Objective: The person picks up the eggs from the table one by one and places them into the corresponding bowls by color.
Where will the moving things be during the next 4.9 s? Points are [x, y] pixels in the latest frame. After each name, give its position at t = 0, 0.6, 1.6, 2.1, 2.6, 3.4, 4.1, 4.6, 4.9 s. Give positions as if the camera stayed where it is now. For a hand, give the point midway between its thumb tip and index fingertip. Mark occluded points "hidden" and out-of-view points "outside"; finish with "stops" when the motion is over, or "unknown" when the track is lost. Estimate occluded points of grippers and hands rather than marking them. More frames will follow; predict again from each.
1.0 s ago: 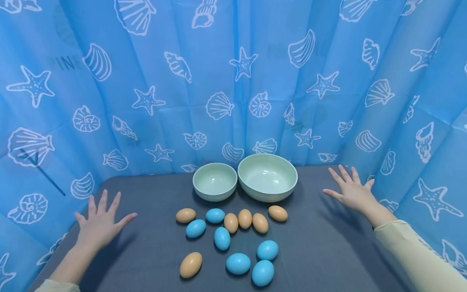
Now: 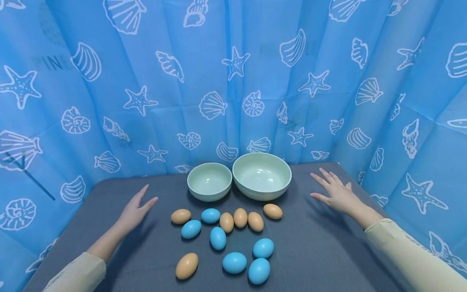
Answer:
brown egg: [273, 212] [273, 212] [273, 212] [272, 212] [272, 212] [270, 207] [258, 194] [248, 186] [242, 182]
left hand: [157, 192] [184, 181] [195, 181] stops
right hand: [315, 185] [304, 194] [285, 205] [279, 209] [279, 211] [277, 207] [264, 191] [254, 183] [249, 179]

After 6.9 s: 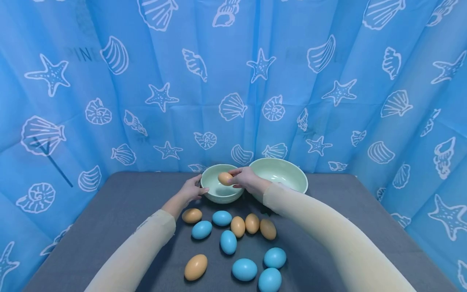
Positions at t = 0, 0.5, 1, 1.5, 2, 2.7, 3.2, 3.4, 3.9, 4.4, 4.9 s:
brown egg: [225, 178] [219, 179] [215, 184] [216, 186] [230, 192] stops
right hand: [232, 178] [225, 179] [221, 183] [222, 184] [229, 177] [248, 178] [261, 187] [265, 193] [271, 209] [272, 219] [271, 226]

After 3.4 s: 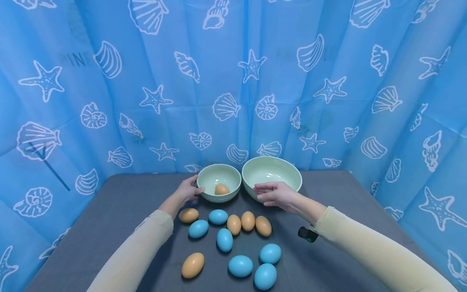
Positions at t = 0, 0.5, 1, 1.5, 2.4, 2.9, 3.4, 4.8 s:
brown egg: [263, 225] [263, 225] [263, 225] [263, 225] [264, 225] [265, 218] [259, 203] [227, 181]
right hand: [260, 191] [265, 206] [267, 216] [266, 222] [267, 226] [268, 218] [261, 201] [230, 179]

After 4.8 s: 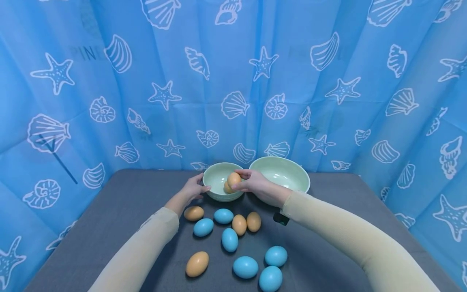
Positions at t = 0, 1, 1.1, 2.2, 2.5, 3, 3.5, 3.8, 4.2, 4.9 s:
brown egg: [234, 181] [219, 186] stops
right hand: [237, 178] [223, 186] [222, 186] [225, 183] [234, 178] [251, 187] [259, 201] [260, 210] [257, 218] [258, 219]

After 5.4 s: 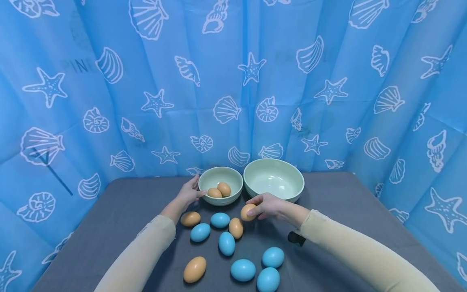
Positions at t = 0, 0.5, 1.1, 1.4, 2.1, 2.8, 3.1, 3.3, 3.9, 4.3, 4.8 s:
brown egg: [248, 212] [244, 203] [237, 193] [234, 187] [226, 189] [222, 193] stops
right hand: [251, 209] [246, 199] [239, 189] [236, 185] [229, 186] [225, 191] [226, 193] [228, 189] [240, 198] [240, 213] [239, 223]

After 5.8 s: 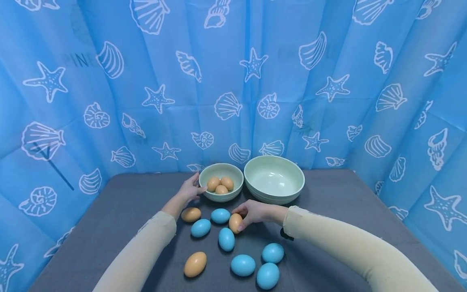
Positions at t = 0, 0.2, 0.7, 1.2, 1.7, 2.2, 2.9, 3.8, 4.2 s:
brown egg: [236, 223] [236, 222] [238, 215] [234, 196] [225, 183] [222, 182] [217, 181] [212, 182] [212, 182]
right hand: [238, 222] [239, 221] [241, 213] [238, 194] [229, 181] [225, 179] [221, 181] [220, 187] [223, 181]

